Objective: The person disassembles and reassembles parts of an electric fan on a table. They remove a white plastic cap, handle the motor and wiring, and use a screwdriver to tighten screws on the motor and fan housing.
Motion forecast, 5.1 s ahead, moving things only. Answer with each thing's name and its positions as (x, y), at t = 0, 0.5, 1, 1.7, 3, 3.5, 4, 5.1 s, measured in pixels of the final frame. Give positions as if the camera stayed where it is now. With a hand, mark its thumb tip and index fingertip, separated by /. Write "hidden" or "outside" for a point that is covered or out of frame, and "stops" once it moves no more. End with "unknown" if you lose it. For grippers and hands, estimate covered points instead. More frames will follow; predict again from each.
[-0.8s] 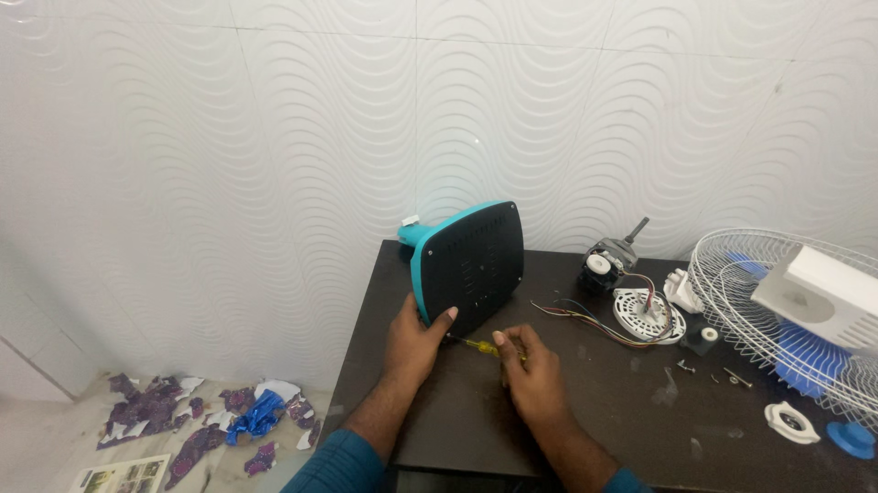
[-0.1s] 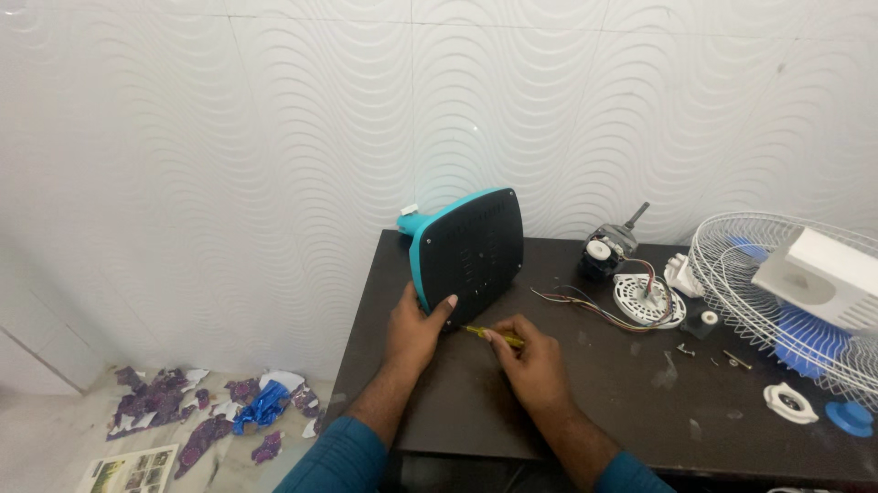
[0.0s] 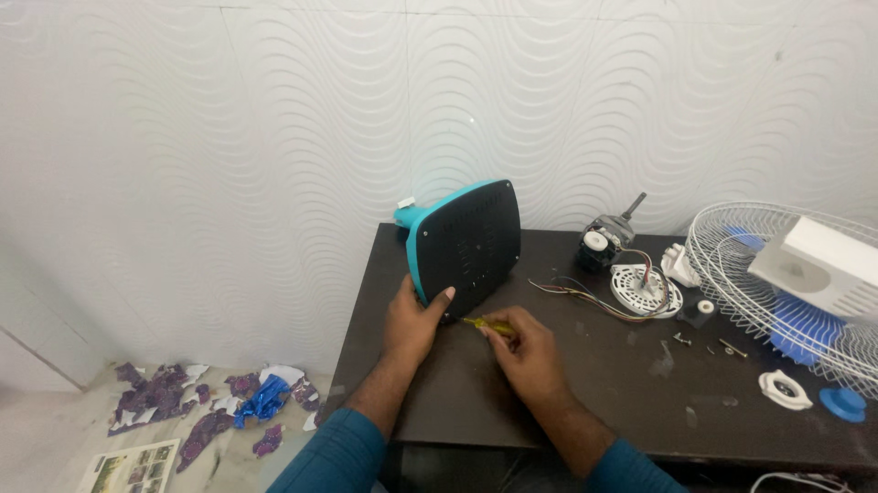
left hand: (451, 289)/(430, 273) (453, 292)/(433, 274) (454, 301)/(437, 272) (454, 301)/(433, 273) (454, 304)/(435, 280) (452, 302)/(433, 278) (445, 291)/(427, 273) (458, 320)/(465, 265)
right hand: (485, 329)/(486, 321) (491, 321)/(496, 318) (498, 319)/(502, 318) (494, 319)/(504, 320) (486, 337)/(494, 328) (485, 338)/(493, 330) (488, 334)/(489, 325) (497, 320)/(502, 309)

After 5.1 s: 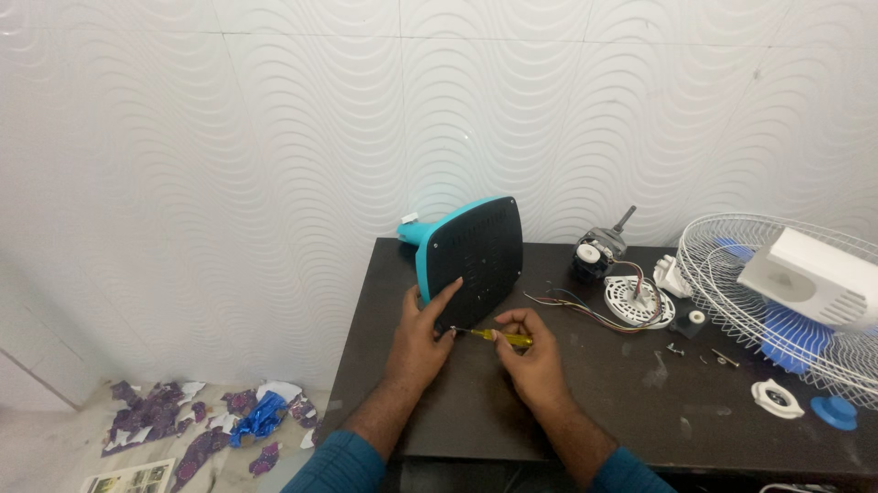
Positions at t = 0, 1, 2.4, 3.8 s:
yellow-handled screwdriver: (497, 336) (498, 337) (509, 328) (513, 326)
left hand: (454, 333)/(460, 279) (456, 336)/(455, 325) (462, 337)/(461, 323) (465, 338)/(456, 335)
right hand: (492, 333)/(497, 322) (485, 339)/(491, 335) (501, 326)/(502, 322) (516, 314)/(515, 321)

